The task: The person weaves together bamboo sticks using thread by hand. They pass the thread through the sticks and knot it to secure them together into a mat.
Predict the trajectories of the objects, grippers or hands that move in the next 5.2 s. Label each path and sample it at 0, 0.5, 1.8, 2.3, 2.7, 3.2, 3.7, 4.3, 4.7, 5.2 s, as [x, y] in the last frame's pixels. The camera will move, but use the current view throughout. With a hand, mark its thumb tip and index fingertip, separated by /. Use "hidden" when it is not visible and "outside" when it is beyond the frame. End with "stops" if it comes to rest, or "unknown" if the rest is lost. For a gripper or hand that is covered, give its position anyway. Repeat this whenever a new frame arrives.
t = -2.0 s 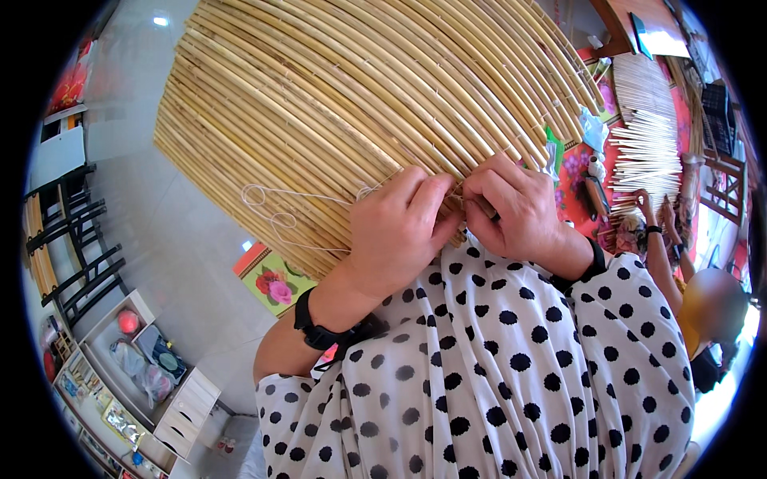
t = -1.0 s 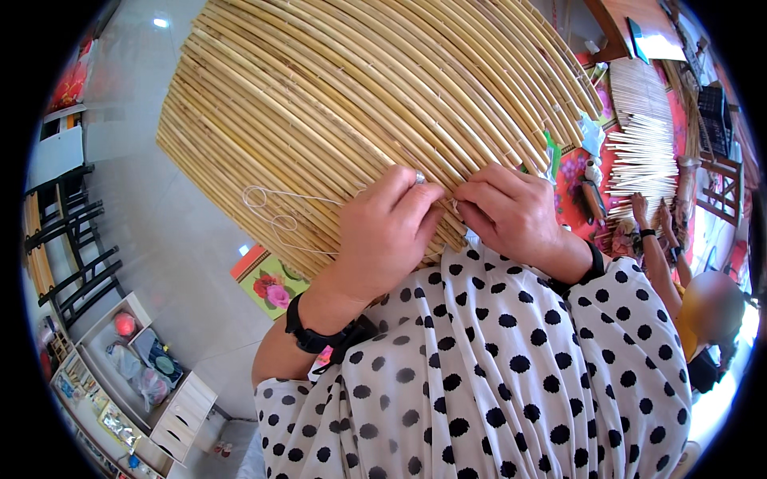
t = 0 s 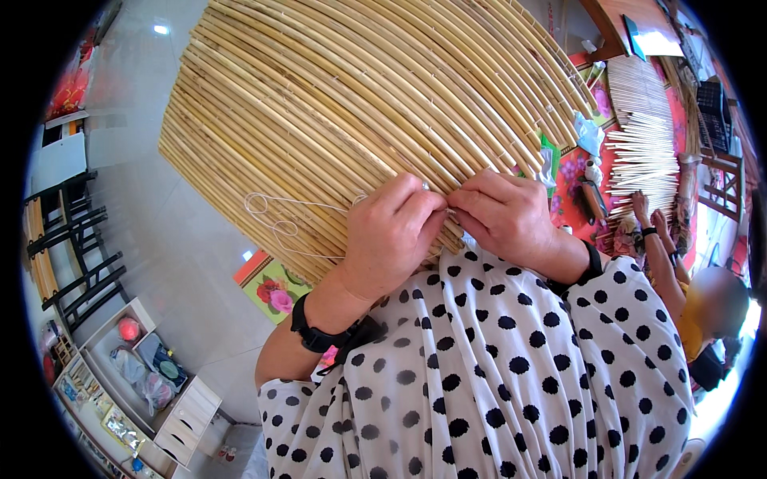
left hand: [439, 215]/[438, 207] [436, 216]/[433, 210] [449, 219]/[447, 213] [443, 208]/[443, 205] [448, 207]/[446, 194] [449, 202]/[451, 172] [450, 198]/[455, 161] [447, 205]/[457, 159] [443, 207]/[459, 160] [445, 206]/[453, 153]
right hand: [456, 209]/[451, 201] [460, 205]/[452, 192] [463, 195]/[459, 191] [465, 203]/[461, 194] [465, 204]/[460, 194] [463, 209]/[461, 199] [467, 209]/[466, 200] [468, 212]/[466, 204] [463, 213]/[458, 203] [469, 200]/[460, 182]

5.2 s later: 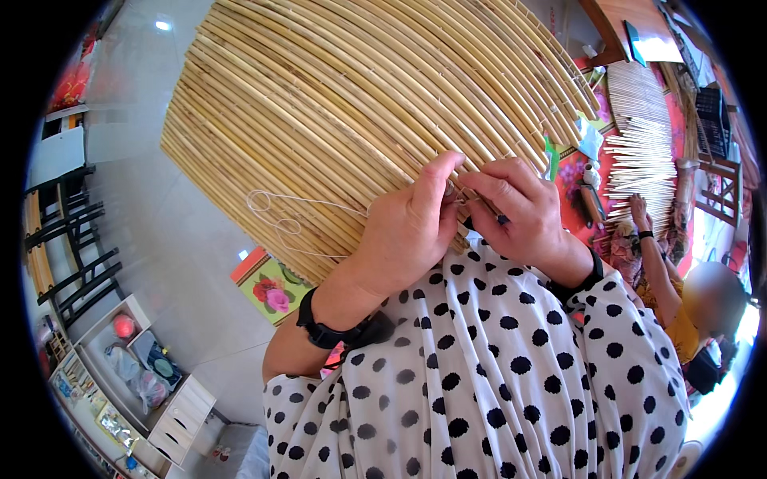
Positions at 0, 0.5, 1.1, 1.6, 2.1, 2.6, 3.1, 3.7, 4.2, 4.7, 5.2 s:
small black thread snips: [487, 220] [494, 218] [495, 220] [471, 226] [472, 225] [474, 225] [476, 225] [488, 227] [485, 227] [479, 226] [474, 225]
left hand: [448, 206]/[457, 153] [450, 208]/[456, 160] [437, 217]/[446, 200] [438, 204]/[441, 198] stops
right hand: [472, 199]/[464, 181] [469, 212]/[475, 184] [471, 216]/[474, 193] [468, 213]/[468, 205] [474, 213]/[472, 210] [467, 214]/[466, 207] [468, 201]/[470, 189] [470, 223]/[468, 193] [478, 221]/[462, 201] [476, 228]/[464, 217] [473, 211]/[470, 204]

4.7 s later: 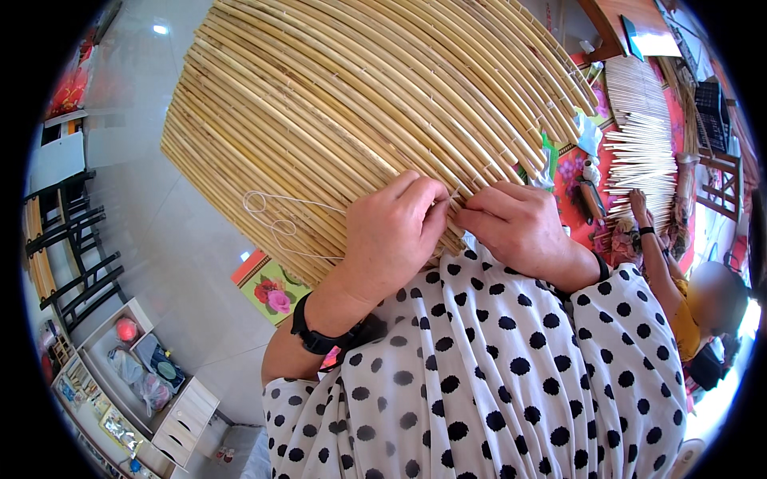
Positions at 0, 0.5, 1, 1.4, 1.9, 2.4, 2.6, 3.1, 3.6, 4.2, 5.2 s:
small black thread snips: [476, 224] [471, 223] [471, 223] [477, 223] [467, 223] [470, 218] [472, 216] [474, 211] stops
right hand: [474, 226]/[461, 215] [470, 209]/[467, 202] [458, 200]/[459, 190] [469, 193]/[468, 180] [462, 204]/[453, 186] [454, 199]/[456, 191] [456, 199]/[457, 192] [455, 202]/[462, 196] [456, 198]/[461, 195] [454, 199]/[459, 193] [454, 201]/[455, 192]

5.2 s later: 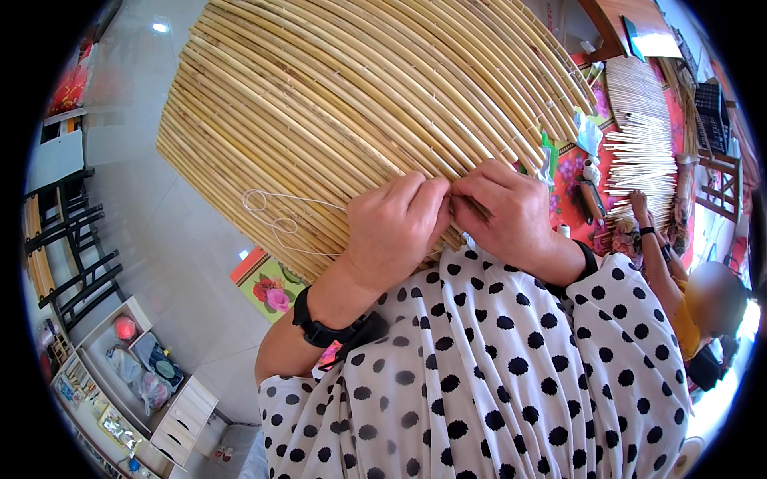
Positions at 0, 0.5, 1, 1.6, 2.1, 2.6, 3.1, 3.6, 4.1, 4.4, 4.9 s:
left hand: [443, 203]/[441, 192] [444, 205]/[439, 197] [440, 206]/[436, 197] [440, 208]/[438, 199] [442, 201]/[435, 203] [442, 203]/[435, 204] [439, 206]/[433, 206] [442, 212]/[437, 209] [444, 206]/[436, 207] [437, 207]/[435, 201] [442, 204]/[433, 208]

